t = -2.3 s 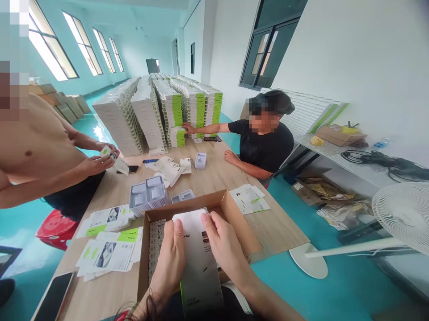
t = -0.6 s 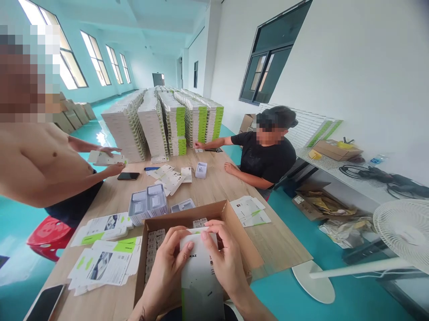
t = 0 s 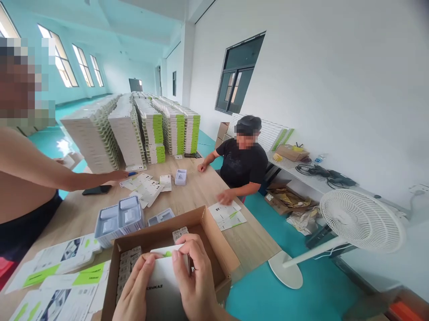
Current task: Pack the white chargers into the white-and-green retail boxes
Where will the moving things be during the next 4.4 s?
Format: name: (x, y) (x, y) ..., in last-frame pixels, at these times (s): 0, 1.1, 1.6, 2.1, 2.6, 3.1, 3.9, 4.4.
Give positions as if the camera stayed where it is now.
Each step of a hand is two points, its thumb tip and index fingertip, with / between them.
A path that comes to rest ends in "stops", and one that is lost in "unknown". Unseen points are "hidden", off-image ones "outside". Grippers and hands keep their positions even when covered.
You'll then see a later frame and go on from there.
white-and-green retail box: (166, 285) (161, 255) (163, 254) (161, 255) (158, 260) (150, 259) (144, 252) (145, 255)
left hand: (148, 256)/(155, 256) (146, 246)/(152, 243) (144, 247)/(157, 250) (147, 246)/(154, 247) (141, 234)/(146, 238) (135, 238)/(140, 242) (132, 261)/(138, 254) (128, 261)/(140, 255)
right hand: (181, 250)/(179, 263) (180, 243)/(168, 251) unknown

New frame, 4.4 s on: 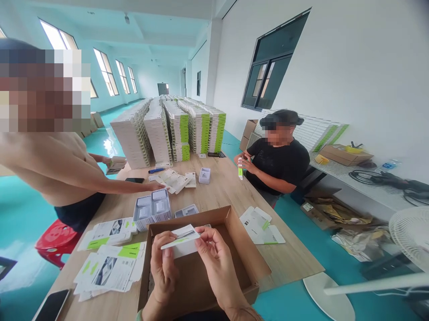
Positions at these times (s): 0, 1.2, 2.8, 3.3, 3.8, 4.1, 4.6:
white-and-green retail box: (182, 242) (196, 254) (202, 237) (194, 187) (192, 179) stops
white-and-green retail box: (107, 271) (107, 271) (107, 271) (107, 271) (107, 271) (111, 271) (107, 254)
left hand: (166, 244)/(174, 242) (196, 249)/(189, 230) (200, 237)/(204, 242) unknown
right hand: (197, 237)/(197, 239) (201, 229)/(196, 224) (215, 237)/(209, 241) (194, 179)/(195, 180) (198, 187)/(198, 190) (218, 219)/(218, 223) (196, 234)/(193, 244)

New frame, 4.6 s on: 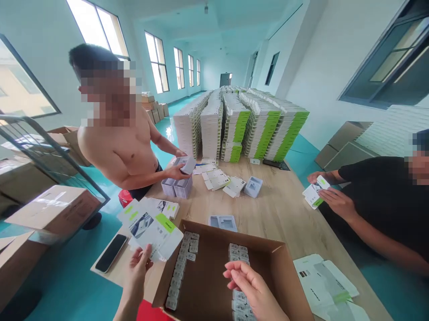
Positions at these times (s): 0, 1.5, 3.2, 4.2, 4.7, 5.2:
white-and-green retail box: (150, 228) (244, 288) (245, 282) (260, 297) (285, 316) (242, 283)
left hand: (154, 239)/(150, 244) (220, 314)/(248, 306) (232, 238)/(235, 246) (253, 308)/(252, 295) (250, 311)/(263, 320) (248, 291)/(234, 242)
right hand: (230, 264)/(223, 268) (263, 289)/(267, 266) (263, 244)/(263, 267) (271, 280)/(251, 276) outside/(273, 298) (256, 252)/(242, 238)

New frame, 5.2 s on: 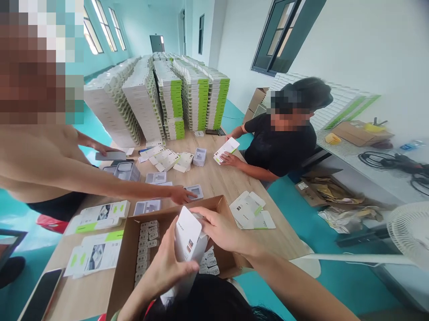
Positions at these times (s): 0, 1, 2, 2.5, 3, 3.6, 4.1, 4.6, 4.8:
white-and-green retail box: (187, 250) (184, 251) (180, 266) (178, 267) (181, 265) (179, 247) (191, 243) (196, 248) (199, 251)
left hand: (194, 252)/(181, 216) (189, 269)/(172, 225) (182, 267)/(168, 236) (181, 271)/(169, 233) (180, 266)/(171, 232) (183, 260)/(171, 222) (173, 225)/(169, 212) (180, 218)/(181, 223) (183, 217)/(185, 217)
right hand: (193, 219)/(182, 211) (188, 275)/(170, 239) (185, 246)/(170, 231) (184, 253)/(172, 228) (183, 238)/(177, 229) (198, 256)/(190, 248) (201, 200)/(200, 205) (201, 205)/(202, 216) (204, 201)/(208, 218)

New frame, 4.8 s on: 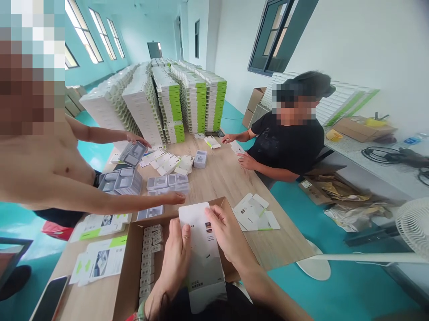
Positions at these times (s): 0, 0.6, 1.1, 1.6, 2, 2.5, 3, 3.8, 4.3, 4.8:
white-and-green retail box: (202, 255) (202, 256) (200, 259) (200, 261) (200, 263) (191, 239) (191, 234) (195, 235) (190, 233) (187, 229)
left hand: (185, 221)/(187, 221) (193, 219)/(190, 212) (188, 229)/(187, 216) (192, 234)/(191, 222) (196, 234)/(194, 230) (173, 225)/(173, 224) (176, 225)/(180, 228) (182, 227)/(178, 221) (172, 227)/(177, 225) (186, 223)/(179, 219)
right hand: (205, 204)/(210, 221) (206, 214)/(203, 210) (201, 230)/(196, 213) (200, 231)/(196, 221) (201, 232)/(201, 231) (204, 227)/(199, 230) (202, 223)/(199, 223) (203, 225)/(197, 225) (201, 223)/(194, 223) (199, 214)/(191, 212)

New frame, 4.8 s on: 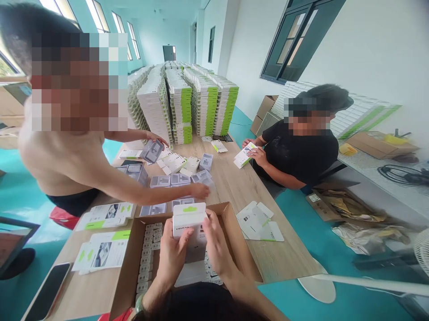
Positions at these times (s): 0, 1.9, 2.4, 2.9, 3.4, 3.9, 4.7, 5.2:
white-and-green retail box: (190, 230) hidden (189, 166) stops
white-and-green retail box: (103, 252) (103, 252) (105, 252) (104, 250) (75, 240) (184, 248) (195, 254) (192, 251)

